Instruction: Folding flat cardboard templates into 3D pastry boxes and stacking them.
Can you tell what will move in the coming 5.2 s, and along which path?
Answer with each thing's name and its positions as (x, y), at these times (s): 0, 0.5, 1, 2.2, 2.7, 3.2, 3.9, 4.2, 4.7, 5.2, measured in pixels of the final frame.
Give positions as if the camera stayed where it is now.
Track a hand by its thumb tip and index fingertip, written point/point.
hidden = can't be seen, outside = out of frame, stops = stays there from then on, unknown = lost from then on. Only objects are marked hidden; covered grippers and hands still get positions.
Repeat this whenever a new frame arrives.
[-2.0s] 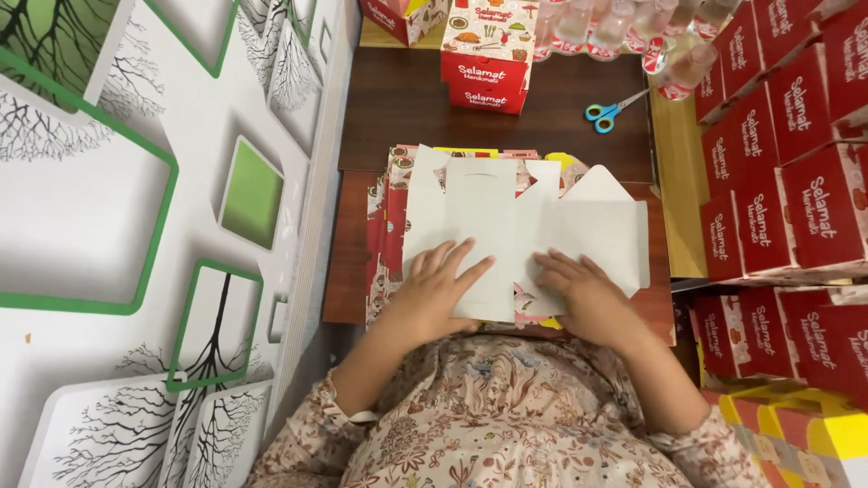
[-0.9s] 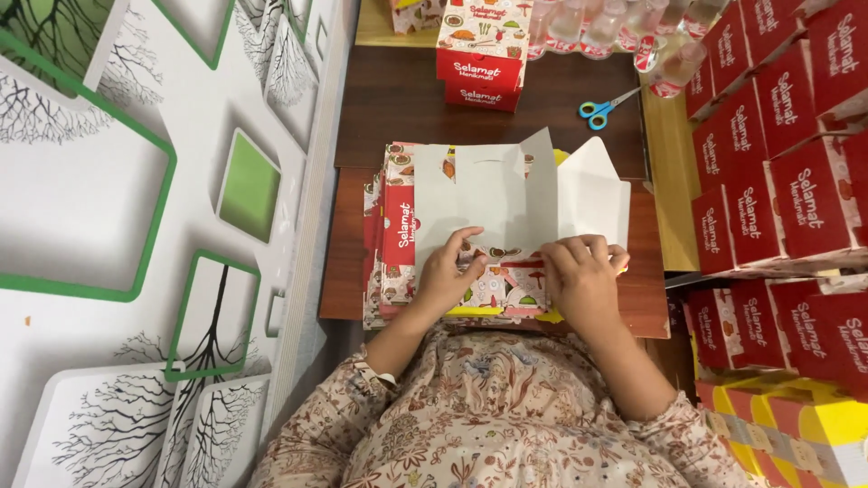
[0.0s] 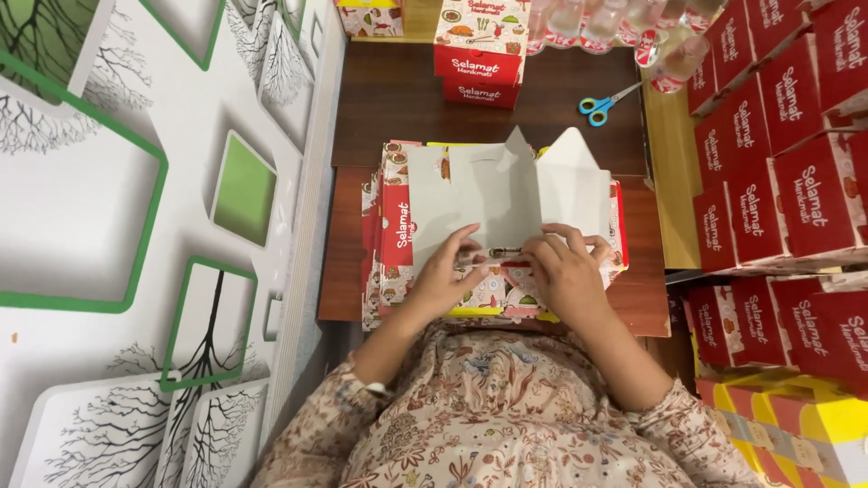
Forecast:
red patterned cardboard pastry box: (499, 203) (497, 208) (501, 200) (493, 240) (468, 218) (465, 210) (465, 208) (460, 205) (462, 207) (467, 208)
left hand: (486, 274)/(480, 232) (408, 290)/(432, 263) (463, 258)/(466, 257) (444, 199)/(459, 163) (518, 270)/(521, 248) (490, 272)/(494, 263) (490, 260)/(492, 255) (491, 269)/(495, 249) (442, 268)/(456, 261) (444, 266)/(454, 266)
right hand: (532, 253)/(527, 253) (524, 253)/(524, 255) (522, 254)/(522, 256) (501, 290)/(499, 263) (577, 245)/(554, 236) (563, 266)/(558, 260) (537, 254)/(543, 255) (512, 250)/(515, 252) (512, 250)/(513, 246) (518, 245)/(521, 245)

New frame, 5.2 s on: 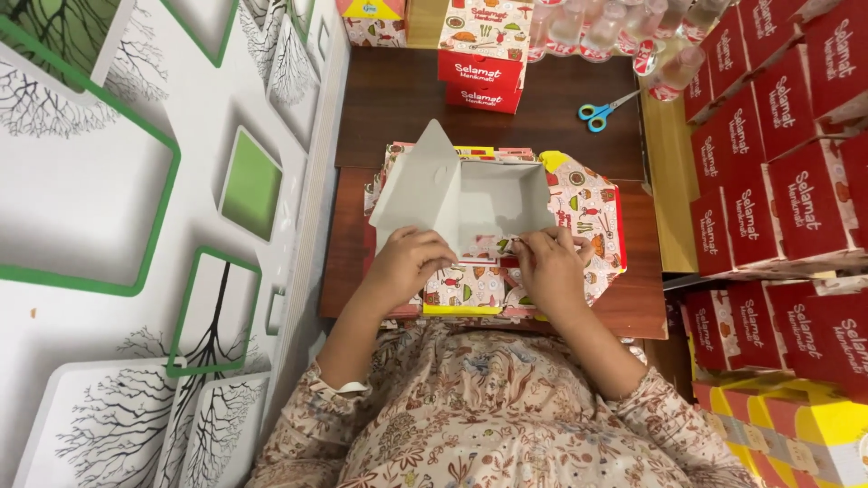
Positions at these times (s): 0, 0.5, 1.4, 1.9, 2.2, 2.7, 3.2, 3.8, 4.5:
red patterned cardboard pastry box: (471, 206) (473, 206) (482, 202) (490, 201) (481, 198) (492, 187) (499, 217) stops
left hand: (447, 262)/(457, 263) (482, 255)/(486, 254) (488, 258)/(510, 239) (447, 232)/(440, 208) (416, 189)/(390, 182) (431, 154)/(427, 139) (437, 238)/(444, 208) (446, 260)/(459, 210) (464, 259)/(460, 230)
right hand: (520, 245)/(523, 245) (515, 256)/(518, 255) (511, 261)/(516, 251) (563, 230)/(566, 216) (551, 244)/(550, 241) (569, 148)/(600, 123) (563, 236)/(553, 217) (544, 258)/(536, 211) (536, 262)/(536, 253)

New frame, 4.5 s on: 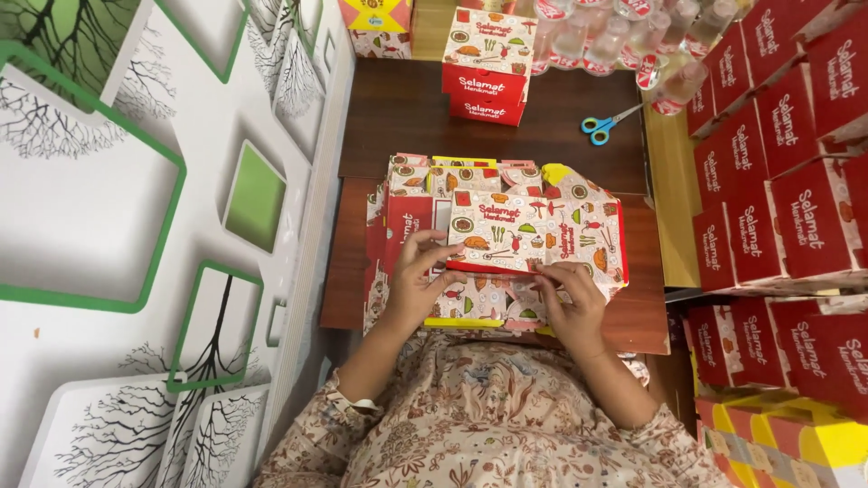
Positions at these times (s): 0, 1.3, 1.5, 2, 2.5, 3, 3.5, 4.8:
red patterned cardboard pastry box: (496, 230) (499, 30) stops
red patterned cardboard pastry box: (502, 243) (502, 243) (502, 243) (502, 243) (502, 243) (500, 243) (500, 243) (539, 268)
left hand: (464, 274)/(461, 245) (443, 258)/(443, 236) (443, 258)/(441, 236) (422, 248)/(402, 223) (435, 253)/(391, 228) (434, 255)/(395, 228) (436, 253)/(402, 228) (450, 284)/(467, 271)
right hand: (536, 276)/(536, 268) (548, 57)/(542, 55) (539, 49)/(536, 43) (552, 201)/(555, 185) (588, 268)/(625, 253) (589, 266)/(617, 251) (597, 265)/(626, 251) (646, 245)/(655, 223)

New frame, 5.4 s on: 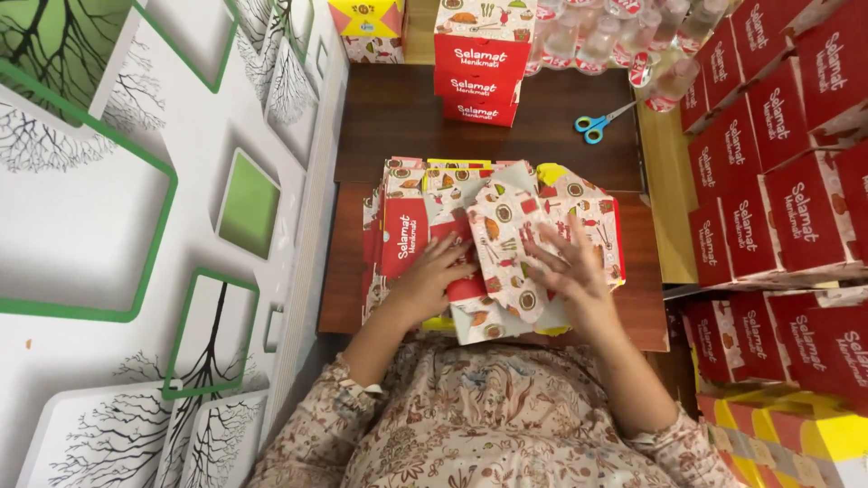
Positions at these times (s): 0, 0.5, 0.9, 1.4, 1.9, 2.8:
red patterned cardboard pastry box: (505, 258) (511, 255) (524, 246) (524, 246) (524, 247) (512, 230)
left hand: (445, 297)/(472, 274) (461, 335)/(487, 265) (468, 346)/(482, 263) (491, 302)/(491, 265) (493, 305)/(476, 295) (480, 276)/(484, 264)
right hand: (549, 278)/(573, 211) (572, 283)/(576, 234) (583, 315)/(557, 281) (570, 278)/(564, 274) (570, 264)/(570, 263) (563, 269)/(562, 270)

